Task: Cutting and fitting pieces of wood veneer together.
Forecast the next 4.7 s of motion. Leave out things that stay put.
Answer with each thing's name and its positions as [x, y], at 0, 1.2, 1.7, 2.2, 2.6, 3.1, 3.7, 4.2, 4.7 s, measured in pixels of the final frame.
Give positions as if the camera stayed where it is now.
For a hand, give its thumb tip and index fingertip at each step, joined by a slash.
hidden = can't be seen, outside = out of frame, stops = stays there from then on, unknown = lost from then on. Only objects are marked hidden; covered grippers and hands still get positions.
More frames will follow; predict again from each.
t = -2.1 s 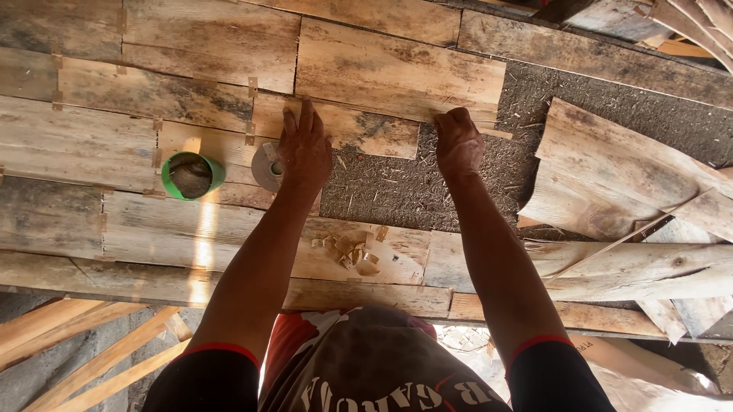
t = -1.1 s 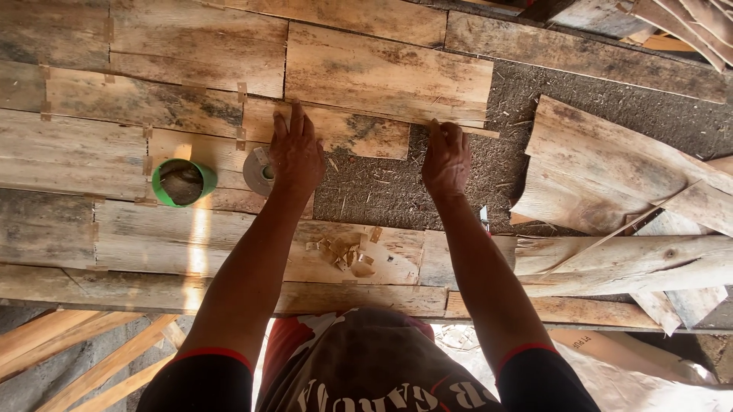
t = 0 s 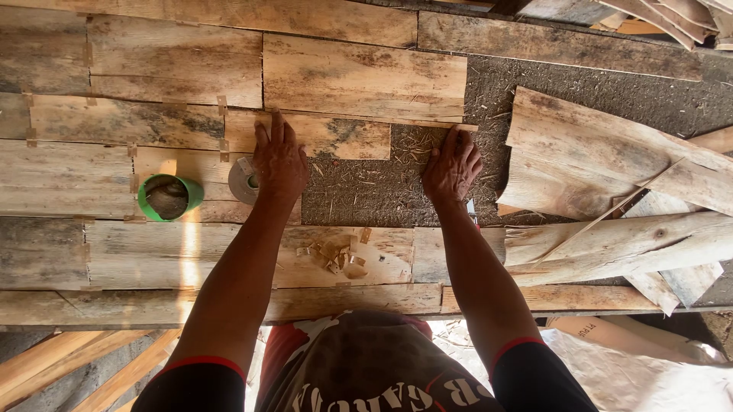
red utility knife: [472, 213] hidden hidden hidden hidden hidden hidden [475, 241] [465, 237]
left hand: [301, 146]/[281, 119] [299, 148]/[292, 111] [295, 156]/[295, 111] [294, 157]/[296, 113] [419, 167]/[418, 124] [447, 169]/[441, 120] [442, 162]/[441, 124] [438, 165]/[442, 132] [437, 161]/[441, 126]
right hand: [434, 150]/[459, 124] [431, 139]/[452, 109] [430, 138]/[450, 109] [431, 138]/[450, 108] [432, 139]/[452, 109] [437, 139]/[453, 110] [479, 151]/[482, 131] [465, 260]/[484, 242] [464, 263]/[477, 254]

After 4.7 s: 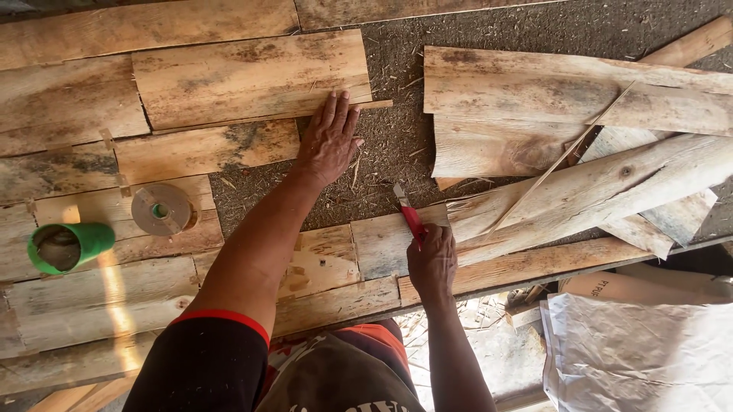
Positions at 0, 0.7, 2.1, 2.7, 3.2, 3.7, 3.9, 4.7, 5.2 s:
long thin veneer strip: [273, 117] [268, 114] [265, 113] [263, 114] [262, 113] stops
red utility knife: [410, 214] [377, 129] [374, 126] [370, 126] [372, 132] [371, 127] [369, 126] [388, 177] [383, 196]
right hand: [416, 241]/[428, 229] [393, 172]/[385, 125] [386, 168]/[384, 123] [388, 173]/[378, 121] [389, 170]/[381, 127] [381, 161]/[382, 124] [382, 167]/[382, 123] [395, 193]/[404, 205] [400, 105]/[382, 97]

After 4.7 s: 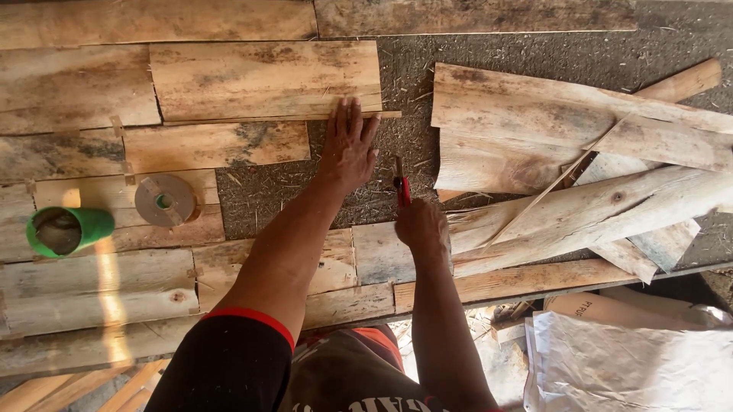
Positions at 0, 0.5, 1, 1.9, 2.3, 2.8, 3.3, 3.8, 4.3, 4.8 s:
red utility knife: [402, 191] [389, 202] stops
left hand: [376, 147]/[377, 111] [376, 147]/[375, 110] [373, 145]/[376, 107] [367, 147]/[362, 108] [318, 114]/[313, 85] [231, 98]/[182, 70] stops
right hand: [404, 207]/[411, 218] [414, 121]/[397, 113] [405, 116]/[397, 109] [392, 115]/[376, 98] [384, 112]/[378, 102] [380, 117]/[377, 102] [379, 114]/[383, 104] [384, 111]/[385, 103] [382, 112]/[385, 100] [387, 110]/[392, 97]

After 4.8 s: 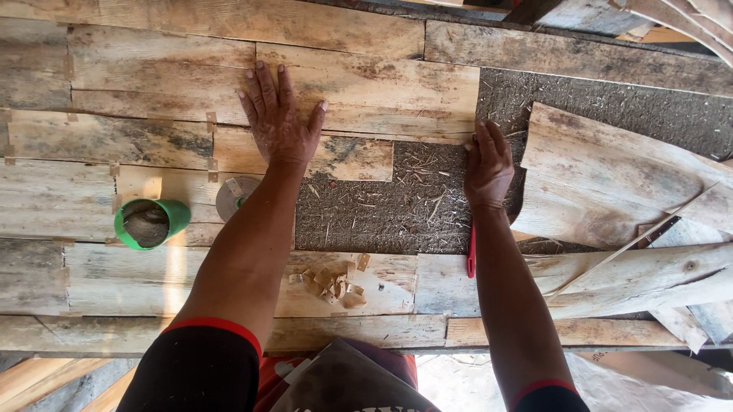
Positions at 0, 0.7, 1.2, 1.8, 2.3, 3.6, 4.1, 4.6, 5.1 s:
wide rectangular veneer sheet: [366, 92] [362, 92] [361, 92] [358, 90] [347, 85] [341, 86] [343, 85] [348, 86] [356, 89]
left hand: [325, 98]/[277, 63] [323, 102]/[275, 65] [322, 102]/[276, 65] [320, 103]/[274, 66] [247, 75]/[224, 48] [306, 112]/[267, 86] [302, 112]/[263, 77] [313, 118]/[270, 72] [314, 118]/[272, 74]
right hand: [471, 136]/[478, 124] [394, 137]/[384, 134] [396, 137]/[383, 136] [354, 90]/[379, 49] [348, 89]/[373, 45] [355, 88]/[376, 48] [356, 88]/[377, 49] [368, 90]/[388, 49] [422, 111]/[483, 86]

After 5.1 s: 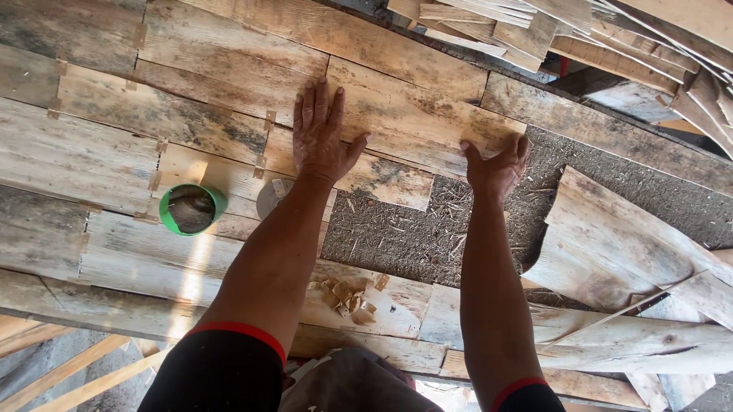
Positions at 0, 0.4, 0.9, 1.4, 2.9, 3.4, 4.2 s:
left hand: [367, 133]/[337, 84] [366, 133]/[337, 84] [367, 130]/[336, 83] [372, 133]/[333, 81] [319, 152]/[339, 102] [317, 149]/[338, 111] [317, 149]/[336, 111]
right hand: [462, 146]/[520, 135] [461, 146]/[518, 132] [466, 160]/[465, 162] [445, 169]/[451, 172] [447, 164]/[453, 168] [449, 167]/[457, 172] [457, 171]/[494, 179]

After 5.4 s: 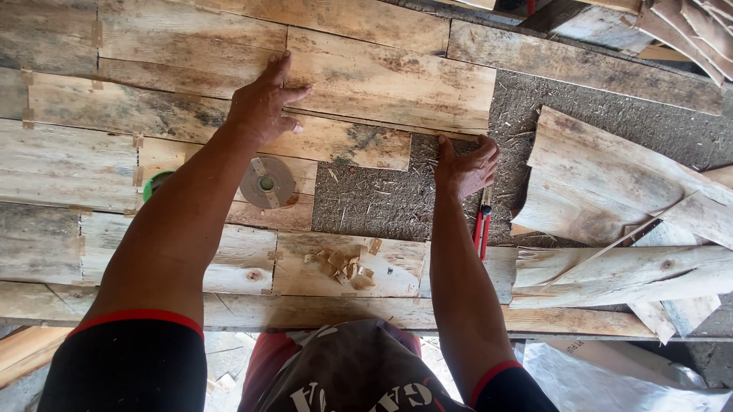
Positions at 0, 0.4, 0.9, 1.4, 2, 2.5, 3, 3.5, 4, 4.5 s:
left hand: [296, 130]/[310, 89] [296, 129]/[311, 89] [296, 130]/[311, 90] [296, 131]/[310, 90] [285, 111]/[310, 84] [306, 110]/[312, 84] [362, 157]/[378, 125] [362, 158]/[381, 124] [360, 151]/[376, 121] [364, 150]/[372, 121]
right hand: [439, 138]/[483, 139] [419, 136]/[438, 121] [383, 147]/[391, 114] [383, 149]/[390, 115] [381, 147]/[389, 114] [380, 147]/[388, 114] [384, 146]/[392, 114] [398, 138]/[404, 106] [437, 228]/[451, 209] [446, 284]/[456, 269]

